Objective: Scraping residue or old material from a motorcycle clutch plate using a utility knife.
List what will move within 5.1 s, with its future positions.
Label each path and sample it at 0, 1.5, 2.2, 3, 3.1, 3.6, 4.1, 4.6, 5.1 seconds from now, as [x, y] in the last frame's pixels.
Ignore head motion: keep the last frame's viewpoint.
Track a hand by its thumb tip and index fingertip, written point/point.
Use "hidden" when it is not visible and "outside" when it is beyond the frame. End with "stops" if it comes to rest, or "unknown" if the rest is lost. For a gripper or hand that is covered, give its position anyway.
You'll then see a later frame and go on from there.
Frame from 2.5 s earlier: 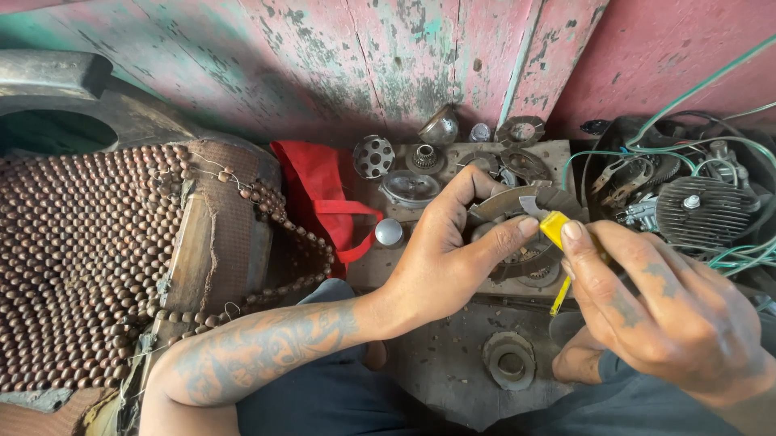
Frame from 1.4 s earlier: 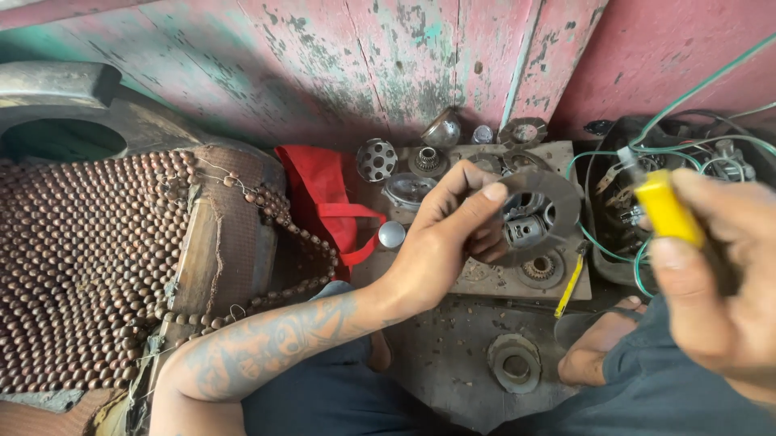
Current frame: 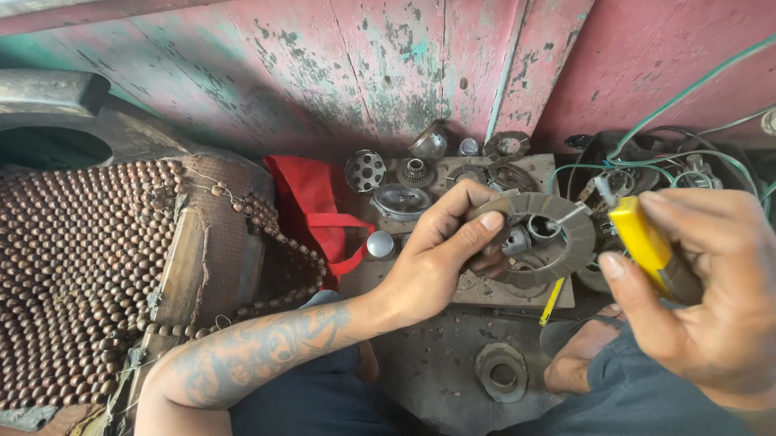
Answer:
ring-shaped clutch plate: [533, 239] [512, 240] [506, 241] [496, 234] [496, 235] [498, 236] [503, 238] [500, 247] [501, 245]
yellow utility knife: [644, 240] [548, 254] [540, 251] [525, 235] [525, 234] [526, 246] [530, 249] [528, 246] [530, 240]
left hand: [496, 219]/[497, 231] [510, 235]/[475, 236] [504, 230]/[467, 236] [500, 216]/[459, 231] [499, 216]/[456, 231] [495, 231]/[459, 232] [503, 237]/[461, 240] [501, 234]/[458, 243] [500, 231]/[464, 237]
right hand: [616, 253]/[662, 199] [557, 278]/[553, 244] [545, 271]/[541, 241] [534, 251]/[535, 230] [534, 249]/[535, 229] [537, 264]/[536, 231] [542, 272]/[540, 243] [539, 272]/[537, 240] [539, 264]/[540, 233]

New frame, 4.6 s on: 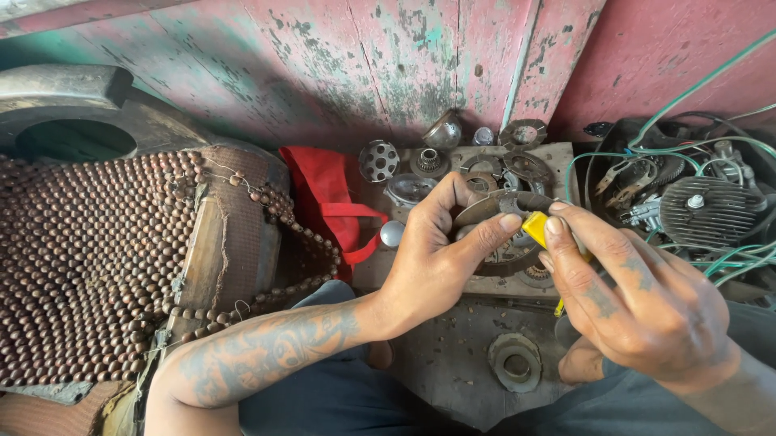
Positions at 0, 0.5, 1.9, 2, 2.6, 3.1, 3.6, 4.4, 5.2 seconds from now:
ring-shaped clutch plate: [510, 230] [512, 229] [522, 228] [524, 229] [525, 226] [523, 226] [527, 223] [557, 239] [554, 245]
yellow utility knife: [540, 230] [542, 225] [543, 240] [542, 241] [548, 236] [545, 239] [565, 229] [642, 216] [656, 227]
left hand: [512, 217]/[469, 227] [511, 215]/[475, 222] [512, 226]/[481, 223] [515, 228]/[480, 224] [519, 224]/[481, 223] [520, 230]/[482, 224] [505, 213]/[488, 219] [532, 210]/[503, 230] [525, 227]/[536, 240]
right hand: [550, 256]/[549, 224] [551, 248]/[552, 217] [553, 265]/[552, 229] [554, 267]/[553, 231] [561, 264]/[560, 229] [556, 268]/[557, 234] [576, 254]/[588, 212] [599, 231]/[627, 172] [602, 240]/[642, 178]

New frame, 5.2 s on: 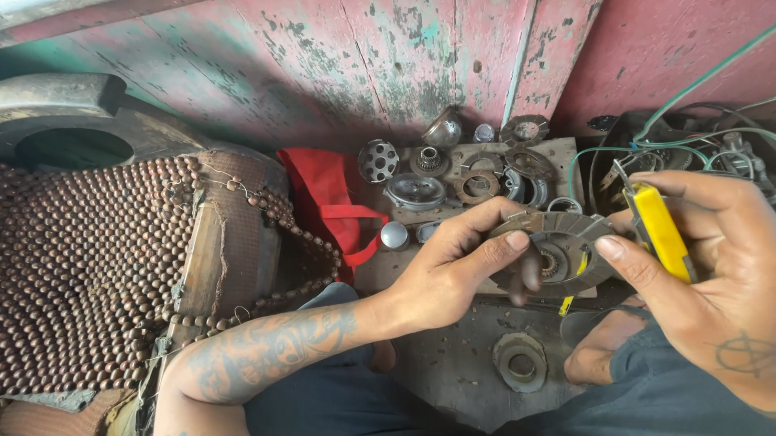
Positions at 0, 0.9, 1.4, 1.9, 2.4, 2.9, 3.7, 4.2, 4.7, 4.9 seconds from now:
ring-shaped clutch plate: [553, 252] [524, 238] [522, 241] [521, 237] [519, 241] [531, 244] [545, 233] [531, 232] [518, 236] [516, 233]
yellow utility knife: [661, 233] [559, 250] [558, 251] [559, 251] [558, 248] [601, 210] [590, 250] [566, 250] [557, 238] [556, 232]
left hand: [522, 236]/[534, 248] [508, 230]/[488, 228] [512, 234]/[488, 232] [518, 235]/[481, 239] [518, 231]/[486, 241] [518, 222]/[481, 237] [503, 215]/[489, 231] [527, 230]/[487, 233] [525, 222]/[482, 233] [524, 216]/[474, 232]
right hand: [604, 246]/[645, 181] [567, 274]/[569, 244] [566, 272]/[565, 251] [574, 271]/[560, 249] [570, 265]/[558, 247] [597, 236]/[612, 210] [582, 257]/[611, 239] [561, 255]/[590, 239] [554, 254]/[576, 234] [559, 251]/[576, 226]

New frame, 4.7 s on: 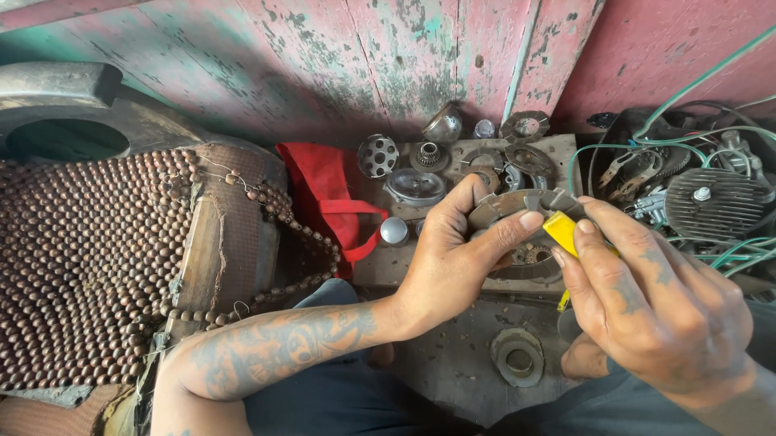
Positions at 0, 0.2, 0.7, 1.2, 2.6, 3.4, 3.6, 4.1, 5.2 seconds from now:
yellow utility knife: [564, 234] [564, 228] [568, 248] [601, 236] [571, 241] [559, 234] stops
left hand: [534, 218]/[490, 228] [533, 212]/[482, 227] [507, 213]/[485, 222] [516, 217]/[494, 227] [533, 228]/[504, 223] [529, 219]/[486, 229] stops
right hand: [561, 251]/[583, 231] [566, 247]/[584, 223] [570, 254]/[592, 235] [592, 247]/[620, 219] [567, 257]/[588, 231] [552, 252]/[575, 228] [548, 250]/[571, 228] [546, 245]/[570, 223] [550, 252]/[572, 226]

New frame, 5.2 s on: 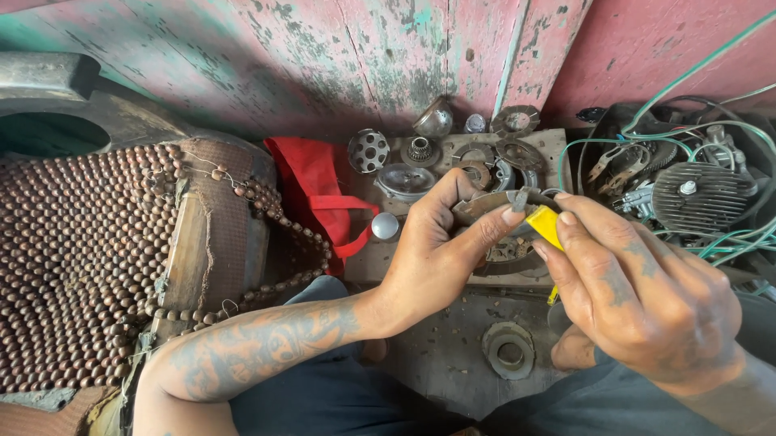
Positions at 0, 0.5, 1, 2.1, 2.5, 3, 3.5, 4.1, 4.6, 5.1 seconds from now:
ring-shaped clutch plate: [508, 229] [525, 224] [537, 215] [524, 225] [518, 223] [506, 227] [510, 233] [519, 229] [506, 223] [521, 227]
yellow utility knife: [546, 225] [561, 240] [587, 230] [557, 236] [549, 230] [540, 224] [547, 213] [551, 233] [539, 224] [553, 231]
left hand: [515, 212]/[472, 224] [483, 197]/[471, 215] [487, 194]/[518, 196] [521, 221]/[490, 219] [520, 216]/[494, 217] [511, 210]/[485, 219] [518, 204]/[475, 224] [517, 225]/[481, 221] [514, 211]/[476, 218] [515, 215]/[483, 219]
right hand: [540, 246]/[563, 219] [549, 249]/[578, 226] [578, 240]/[591, 209] [549, 245]/[577, 225] [544, 245]/[564, 218] [534, 240]/[559, 221] [543, 232]/[569, 204] [544, 246]/[574, 228] [535, 237]/[560, 220] [547, 244]/[573, 221]

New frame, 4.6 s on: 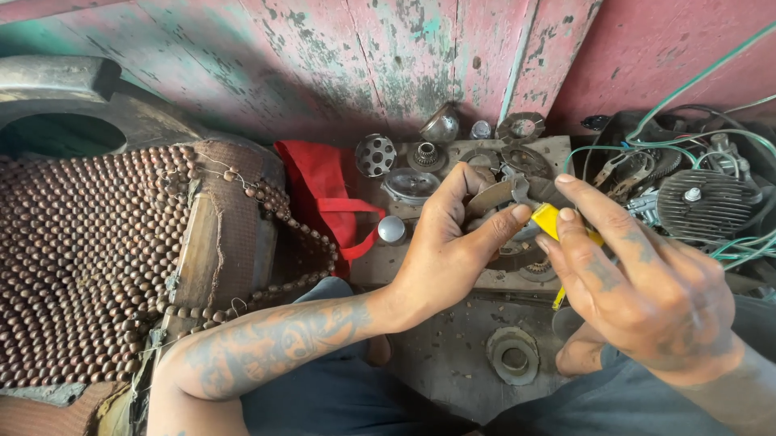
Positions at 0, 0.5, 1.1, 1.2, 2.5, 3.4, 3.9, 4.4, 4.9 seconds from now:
yellow utility knife: [548, 222] [562, 228] [560, 232] [560, 232] [559, 234] [561, 219] [557, 214] [553, 217] [550, 222]
right hand: [544, 234]/[568, 217] [555, 240]/[581, 218] [555, 241]/[580, 230] [554, 244]/[581, 231] [557, 245]/[580, 232] [557, 234]/[578, 216] [548, 231]/[576, 214] [547, 230]/[572, 216] [548, 231]/[575, 223]

